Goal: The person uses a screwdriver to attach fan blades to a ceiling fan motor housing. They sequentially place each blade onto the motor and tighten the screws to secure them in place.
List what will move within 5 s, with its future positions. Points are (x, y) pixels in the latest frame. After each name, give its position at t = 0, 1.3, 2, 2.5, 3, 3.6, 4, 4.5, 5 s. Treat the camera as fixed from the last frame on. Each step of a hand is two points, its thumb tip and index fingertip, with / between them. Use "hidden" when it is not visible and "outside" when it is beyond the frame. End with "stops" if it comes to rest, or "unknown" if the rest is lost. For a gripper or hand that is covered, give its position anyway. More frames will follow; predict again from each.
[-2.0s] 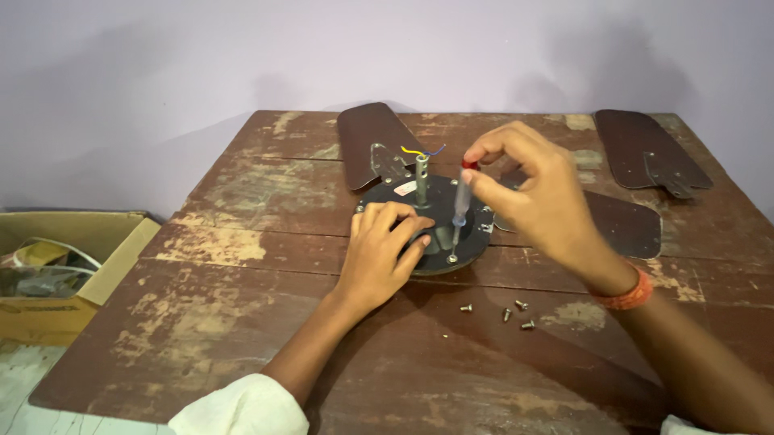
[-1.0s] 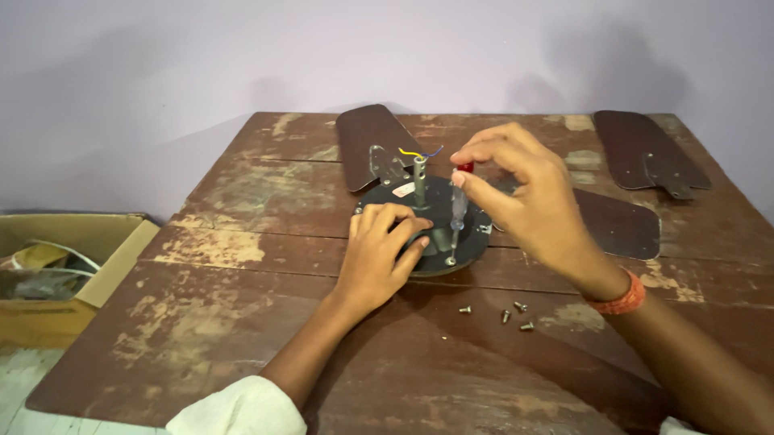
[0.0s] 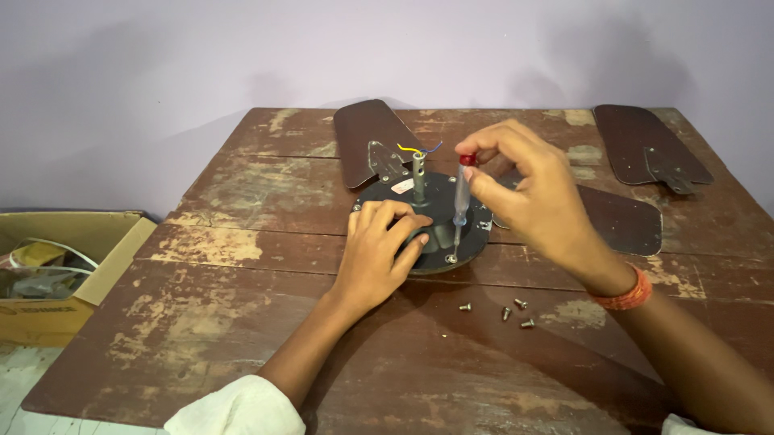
clear screwdriver with red cap: (462, 203) (460, 201) (458, 200) (458, 203) (494, 159) (517, 192) (531, 212) (547, 234) (565, 219)
small silver screw: (451, 257) (451, 257) (451, 257) (451, 257) (451, 257) (449, 255) (448, 253) (477, 300) (472, 290)
left hand: (424, 240)/(427, 225) (423, 239)/(427, 223) (423, 238)/(425, 222) (422, 238)/(425, 222) (422, 236)/(425, 222) (422, 238)/(425, 220) (423, 237)/(425, 221) (421, 238)/(424, 221) (370, 198)/(343, 188)
right hand: (468, 174)/(462, 153) (472, 175)/(465, 153) (470, 171)/(459, 145) (461, 181)/(455, 154) (499, 165)/(473, 161) (455, 260)/(445, 243) (456, 257)/(451, 247) (490, 297)/(482, 290) (490, 256)/(489, 246)

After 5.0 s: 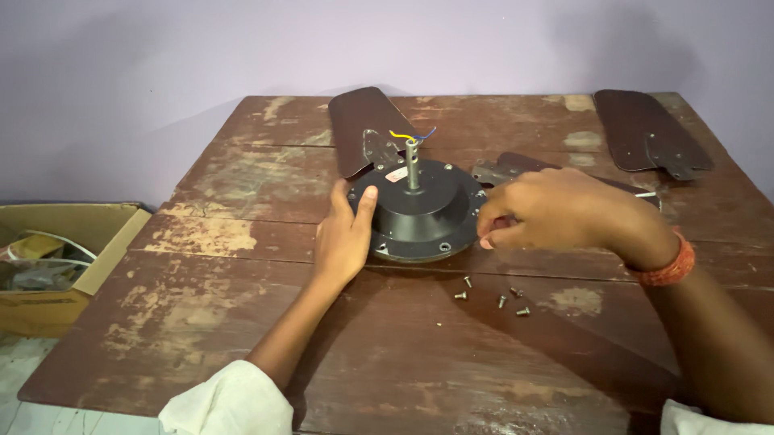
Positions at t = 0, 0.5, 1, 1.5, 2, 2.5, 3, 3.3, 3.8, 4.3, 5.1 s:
clear screwdriver with red cap: (562, 208) (553, 204) (528, 199) (482, 184) (452, 193) (448, 197) (448, 196) (443, 205) (443, 201) (430, 215) (442, 194)
left hand: (368, 190)/(342, 181) (362, 196)/(345, 193) (372, 208)/(354, 218) (378, 219)/(356, 214) stops
right hand: (487, 246)/(487, 236) (483, 237)/(484, 221) (483, 216)/(463, 200) (469, 170)/(452, 159) (448, 174)/(441, 162) (443, 180)/(438, 168) (440, 178)/(432, 157) (437, 197)/(412, 178) (429, 190)/(426, 156) (421, 216)/(403, 199) (428, 176)/(427, 140)

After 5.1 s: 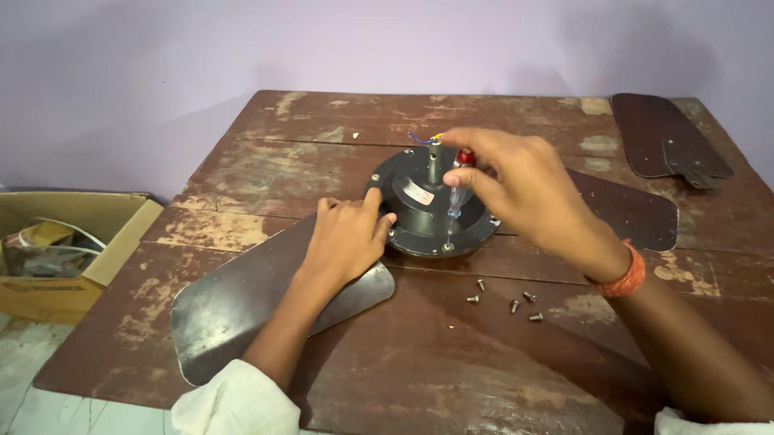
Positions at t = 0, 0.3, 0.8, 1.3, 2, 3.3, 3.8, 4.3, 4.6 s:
clear screwdriver with red cap: (458, 196) (464, 194) (463, 194) (464, 190) (467, 212) (476, 218) (474, 210) (491, 225) (481, 230)
right hand: (445, 177)/(445, 140) (462, 170)/(463, 144) (469, 179)/(453, 142) (462, 155)/(445, 146) (470, 162)/(473, 191) (467, 210)/(475, 196) (462, 221)/(470, 208) (485, 231)/(488, 222) (477, 240)/(472, 226)

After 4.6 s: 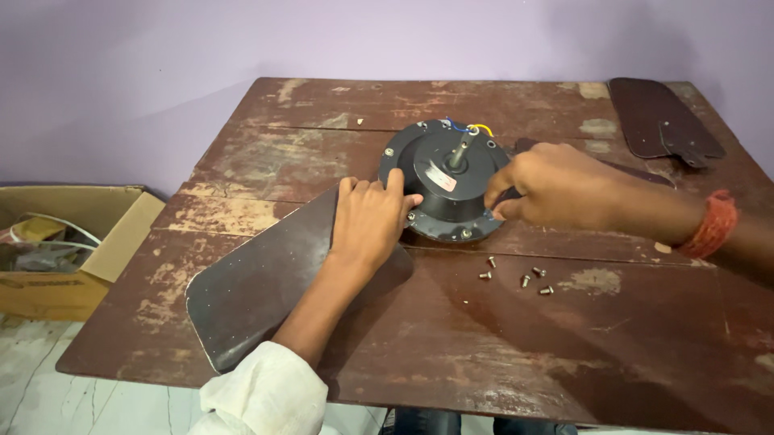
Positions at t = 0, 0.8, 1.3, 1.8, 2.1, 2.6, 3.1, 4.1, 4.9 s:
clear screwdriver with red cap: (499, 208) (494, 211) (491, 214) (507, 206) (507, 207) (498, 199) (487, 190) (474, 173) (470, 175)
left hand: (419, 197)/(392, 194) (417, 198)/(390, 196) (416, 196)/(388, 195) (419, 195)/(391, 192) (420, 197)/(391, 191) (419, 195)/(389, 194) (415, 195)/(386, 194) (412, 196)/(392, 189) (438, 216)/(438, 187)
right hand: (497, 217)/(490, 204) (506, 234)/(486, 233) (493, 234)/(472, 208) (499, 219)/(504, 213) (501, 219)/(492, 213) (511, 231)/(499, 229) (480, 206)/(472, 168) (472, 146)/(479, 132) (471, 156)/(469, 134)

